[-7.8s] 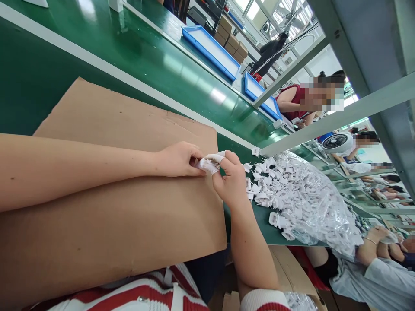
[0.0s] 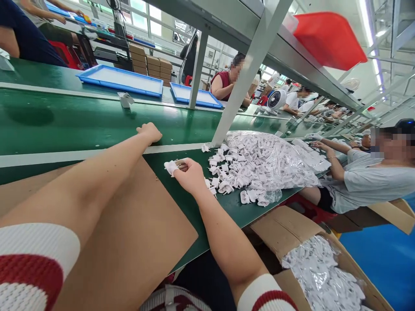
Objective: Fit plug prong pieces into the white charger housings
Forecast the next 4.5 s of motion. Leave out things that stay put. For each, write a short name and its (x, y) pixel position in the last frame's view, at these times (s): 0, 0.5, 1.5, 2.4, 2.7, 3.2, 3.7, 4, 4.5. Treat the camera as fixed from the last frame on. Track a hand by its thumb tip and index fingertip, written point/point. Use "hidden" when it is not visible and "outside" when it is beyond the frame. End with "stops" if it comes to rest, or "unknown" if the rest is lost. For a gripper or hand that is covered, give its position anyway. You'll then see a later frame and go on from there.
white charger housing: hidden (127, 180) (112, 214) (110, 218) (110, 218) (119, 166) (113, 132) hidden hidden
white plug prong piece: (171, 167) (156, 197) (99, 215) (102, 220) (101, 220) (113, 160) (110, 125) hidden hidden
right hand: (172, 172)/(172, 165) (171, 193)/(157, 187) (149, 198)/(142, 196) (153, 202)/(146, 204) (152, 202)/(143, 200) (139, 188)/(153, 170) (135, 196)/(145, 176) (137, 194)/(145, 177) (168, 173)/(173, 162)

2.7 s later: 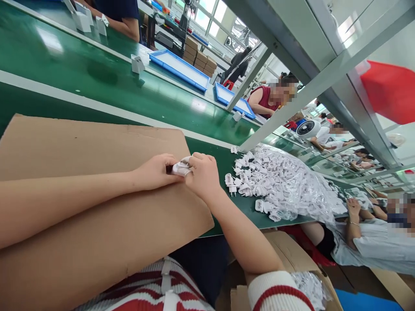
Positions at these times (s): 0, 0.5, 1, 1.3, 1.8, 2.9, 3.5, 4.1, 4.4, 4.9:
white charger housing: (178, 169) (198, 133) (184, 107) hidden hidden hidden hidden hidden hidden hidden
white plug prong piece: (184, 166) (198, 127) (184, 100) hidden hidden hidden hidden hidden hidden hidden
white plug prong piece: hidden hidden hidden hidden hidden hidden (206, 148) (200, 157) stops
left hand: (186, 177)/(176, 176) (185, 140)/(178, 136) (179, 113)/(161, 88) (191, 120)/(188, 119) (191, 124)/(185, 128) (186, 137)/(182, 139) stops
right hand: (190, 173)/(184, 169) (183, 158)/(192, 148) (177, 163)/(186, 150) (179, 163)/(186, 152) (202, 156)/(208, 148) (213, 156)/(224, 156) (203, 157)/(207, 147) (199, 160)/(197, 153) (199, 162)/(198, 155) (196, 163)/(200, 153)

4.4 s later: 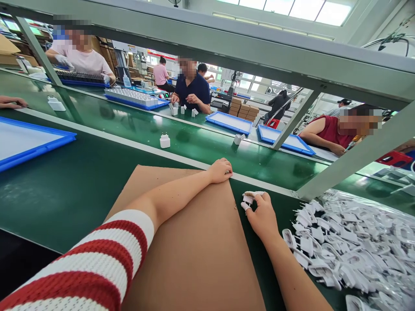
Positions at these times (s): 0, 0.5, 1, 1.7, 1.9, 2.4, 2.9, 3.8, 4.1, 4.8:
white plug prong piece: (248, 200) (245, 198) (246, 198) (246, 198) (246, 199) (245, 200) (248, 196) (233, 203) (237, 203) hidden
right hand: (247, 204)/(246, 194) (244, 203)/(248, 192) (246, 204)/(248, 194) (245, 203)/(248, 193) (246, 204)/(248, 194) (248, 203)/(245, 193) (248, 198)/(245, 191) (236, 208)/(232, 200) (238, 208)/(237, 205) unknown

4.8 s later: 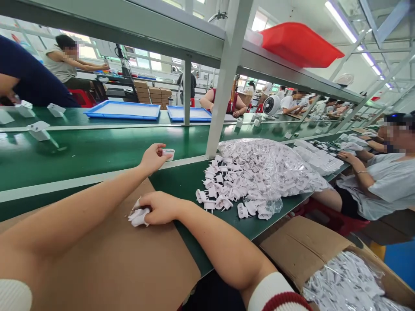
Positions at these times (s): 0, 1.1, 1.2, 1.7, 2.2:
white charger housing: (168, 154) (97, 217) (97, 216) (99, 217) (105, 209)
left hand: (172, 155)/(165, 147) (145, 209)/(142, 208) (146, 209)/(143, 208) (146, 209)/(144, 208) (145, 201)/(143, 199)

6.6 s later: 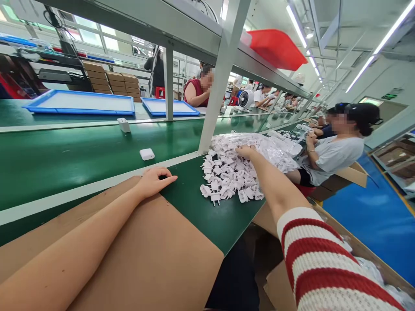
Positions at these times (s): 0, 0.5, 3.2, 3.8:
white charger housing: (147, 154) (147, 154) (161, 210) (113, 244)
white plug prong piece: hidden hidden (163, 191) (156, 206)
pile of white plug prong pieces: (232, 169) (231, 177) stops
left hand: (178, 177)/(172, 182) (174, 175)/(170, 180) (164, 213)/(152, 200) (163, 217)/(155, 216)
right hand: (236, 151)/(240, 148) (234, 168)/(233, 165) (160, 195)/(156, 182) (158, 206)/(154, 197)

